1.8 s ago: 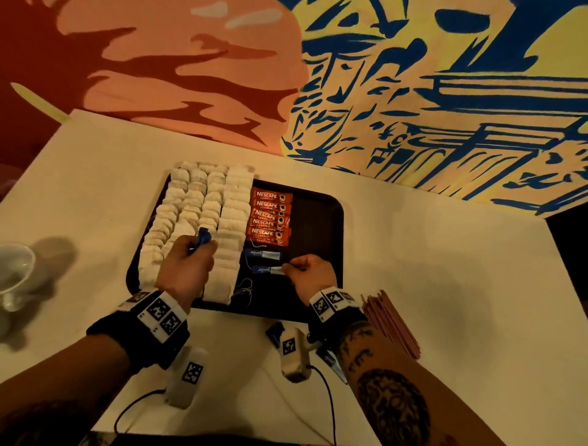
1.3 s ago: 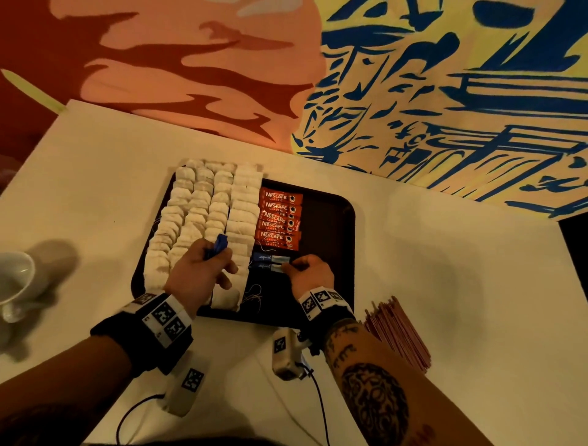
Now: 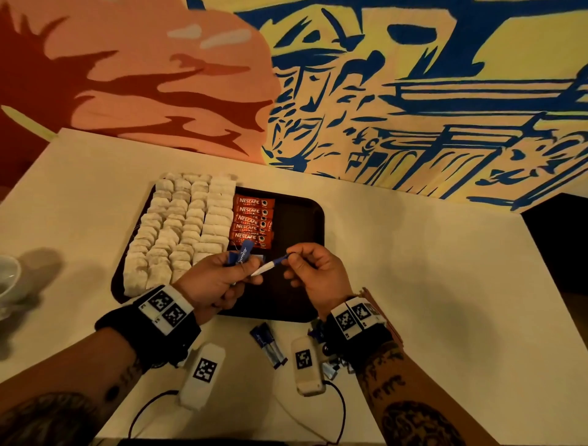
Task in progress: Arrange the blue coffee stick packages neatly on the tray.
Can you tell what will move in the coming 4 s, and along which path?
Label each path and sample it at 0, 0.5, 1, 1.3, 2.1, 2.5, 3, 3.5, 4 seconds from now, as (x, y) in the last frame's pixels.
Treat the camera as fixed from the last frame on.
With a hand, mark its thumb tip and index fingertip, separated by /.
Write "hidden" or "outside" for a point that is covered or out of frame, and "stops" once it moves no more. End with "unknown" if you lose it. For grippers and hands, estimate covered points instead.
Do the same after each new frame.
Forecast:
blue and white stick packet: (270, 265) (262, 284) (245, 273) (249, 277) (242, 271) stops
blue and white stick packet: hidden hidden hidden hidden hidden (241, 256) (253, 277) (244, 287) (243, 281)
blue and white stick packet: (242, 254) (243, 268) (222, 257) (195, 250) (217, 249) (230, 248) (213, 254) (196, 259) (181, 264)
left hand: (256, 260)/(262, 265) (256, 275)/(257, 270) (237, 261)/(233, 260) (208, 245)/(209, 257) (215, 243)/(224, 253) (240, 245)/(245, 254) (233, 266)/(236, 272) (188, 271)/(189, 275) (183, 249)/(189, 256)
right hand: (291, 256)/(288, 252) (277, 271)/(277, 266) (243, 278)/(245, 275) (254, 275)/(255, 274) (252, 260)/(260, 258) (241, 267)/(237, 271) (268, 277)/(270, 275) (256, 281)/(262, 279) (255, 273)/(267, 270)

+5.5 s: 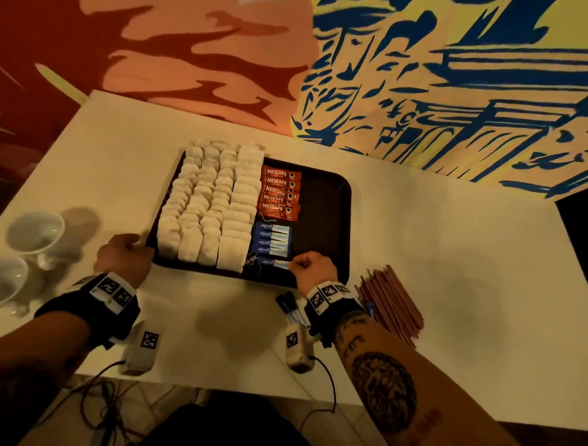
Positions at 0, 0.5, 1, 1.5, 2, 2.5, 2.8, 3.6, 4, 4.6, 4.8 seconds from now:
small bunch of blue stick packets: (291, 308) (291, 308) (291, 308) (280, 308) (273, 304) (252, 311) (258, 305) (259, 242) (236, 246) (210, 234) (217, 236)
blue and white stick packet: hidden hidden hidden hidden hidden hidden hidden (284, 249) (278, 258) (267, 265) (268, 267)
left hand: (151, 250)/(137, 240) (158, 253)/(142, 242) (242, 294)/(251, 284) (251, 309)/(250, 312) (281, 289)/(283, 300) (259, 301)/(261, 310) (258, 283)/(267, 299) (287, 233)/(284, 244) (259, 236)/(251, 251) (227, 225)/(218, 236) (235, 230)/(225, 239)
right hand: (289, 262)/(292, 261) (284, 254)/(293, 258) (308, 315)/(331, 308) (285, 323)/(288, 307) (304, 312)/(316, 302) (308, 327)/(308, 311) (263, 300)/(264, 294) (291, 254)/(293, 249) (288, 259)/(292, 258) (271, 265)/(284, 263) (273, 264)/(285, 258)

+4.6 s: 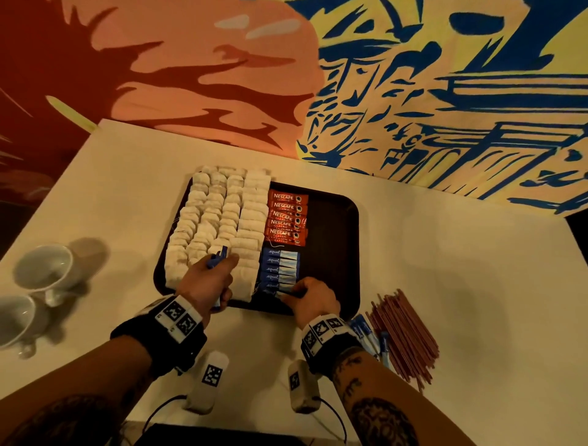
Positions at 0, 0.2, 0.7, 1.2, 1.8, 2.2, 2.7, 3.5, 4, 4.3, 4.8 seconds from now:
small bunch of blue stick packets: (218, 262) (224, 264) (234, 265) (257, 264) (235, 256) (209, 250) (248, 249) (280, 254) (269, 256) (234, 244) (223, 253)
blue and white stick packet: hidden hidden hidden (286, 276) (286, 262) (279, 258) stops
blue and white stick packet: hidden hidden hidden hidden hidden hidden hidden (304, 254) (303, 262) (296, 262) (279, 265)
left hand: (235, 256)/(227, 267) (243, 260)/(234, 270) (240, 233)/(246, 263) (275, 249)/(282, 263) (253, 246)/(245, 266) (230, 235)/(222, 260) (250, 244)/(255, 247) (298, 250)/(294, 263) (292, 254)/(291, 261) (248, 234)/(249, 252) (225, 239)/(234, 246)
right hand: (280, 294)/(293, 291) (282, 293)/(293, 286) (263, 285)/(269, 282) (289, 283)/(285, 278) (299, 263)/(298, 265) (291, 253)/(298, 254) (302, 244)/(304, 248) (290, 275)/(290, 267) (321, 251)/(319, 251) (316, 257)/(315, 258) (293, 258)/(297, 259)

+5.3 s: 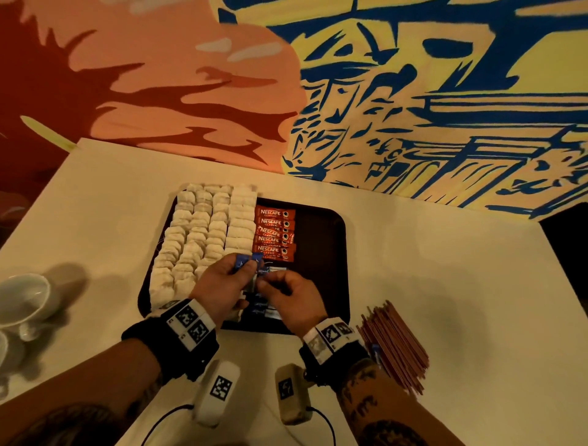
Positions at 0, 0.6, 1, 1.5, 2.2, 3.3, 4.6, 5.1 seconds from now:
small bunch of blue stick packets: (244, 265) (267, 282) (267, 280) (226, 291) (234, 264) (278, 306) hidden hidden
blue and white stick packet: (256, 273) (286, 289) (288, 299) (276, 297) (268, 291) (268, 291) hidden hidden
bunch of blue stick packets: hidden hidden hidden hidden hidden hidden (357, 351) (338, 349)
left hand: (251, 258)/(259, 260) (280, 273)/(284, 281) (284, 278)/(284, 281) (239, 285)/(235, 287) (238, 266)/(241, 266) (190, 274)/(190, 270) (283, 350)/(296, 350) (263, 363)/(278, 358)
right hand: (260, 282)/(261, 281) (285, 294)/(282, 293) (287, 305)/(286, 305) (291, 291)/(288, 295) (286, 278)/(292, 282) (292, 305)/(291, 304) (358, 365)/(382, 347) (353, 370)/(350, 351)

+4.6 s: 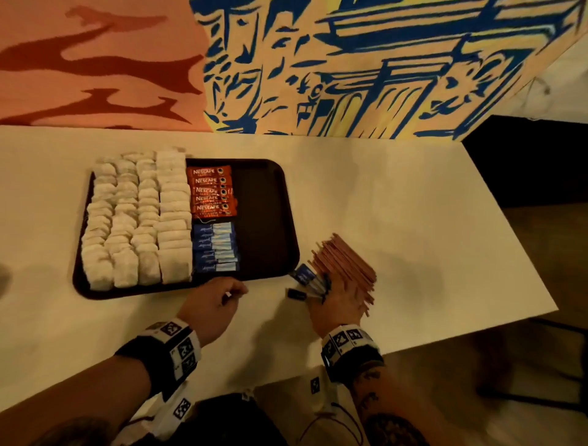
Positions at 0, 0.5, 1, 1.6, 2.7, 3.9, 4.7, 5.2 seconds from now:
bunch of blue stick packets: (310, 282) (293, 285) (300, 253) (196, 234) (206, 213) (185, 209) (113, 227) (144, 216)
blue and white stick packet: hidden hidden hidden hidden (235, 209) (216, 210) (216, 256) hidden
left hand: (236, 295)/(248, 291) (218, 310)/(231, 301) (233, 273)/(246, 272) (199, 230)/(219, 236) (220, 211)/(223, 224) (221, 211)/(216, 219) (134, 214)/(148, 230) (162, 203)/(174, 227)
right hand: (312, 293)/(332, 273) (308, 298)/(305, 284) (306, 270)/(306, 265) (198, 265)/(193, 243) (242, 197)/(243, 188) (223, 229)/(224, 224) (227, 262)/(230, 251) (191, 248)/(197, 245)

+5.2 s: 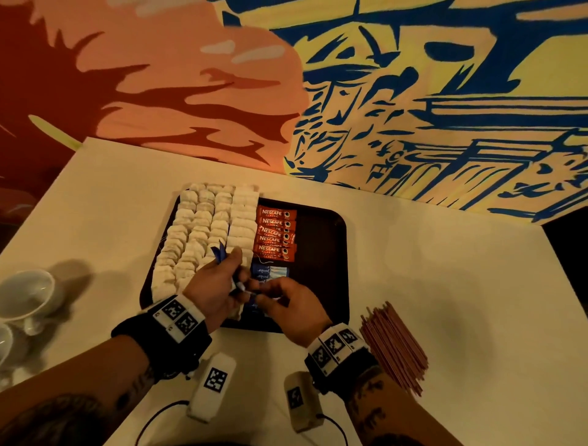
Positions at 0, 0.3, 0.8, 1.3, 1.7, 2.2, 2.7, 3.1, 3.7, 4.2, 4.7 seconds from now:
bunch of blue stick packets: (221, 257) (243, 261) (254, 270) (244, 258) (237, 253) (206, 263) (220, 261) (257, 283) (269, 280) (252, 272) hidden
blue and white stick packet: (244, 288) (275, 284) (299, 287) (284, 275) (270, 268) (272, 268) (270, 267) hidden hidden hidden hidden
blue and white stick packet: hidden hidden hidden hidden hidden hidden hidden (274, 284) (293, 313) (288, 286) (274, 284)
left hand: (239, 246)/(245, 273) (258, 248)/(280, 263) (269, 263)/(283, 272) (258, 251)/(267, 257) (250, 251)/(254, 259) (220, 257)/(217, 273) (226, 256)/(227, 269) (270, 292)/(274, 296) (289, 284)/(294, 289) (267, 273)/(271, 279) (214, 265)/(225, 284)
right hand: (254, 295)/(259, 291) (281, 287)/(277, 293) (312, 287)/(313, 286) (302, 284)/(298, 275) (291, 269)/(287, 260) (286, 266)/(285, 266) (299, 259)/(298, 256) (270, 286)/(265, 289) (288, 292)/(285, 296) (299, 288)/(295, 287) (284, 278)/(290, 277)

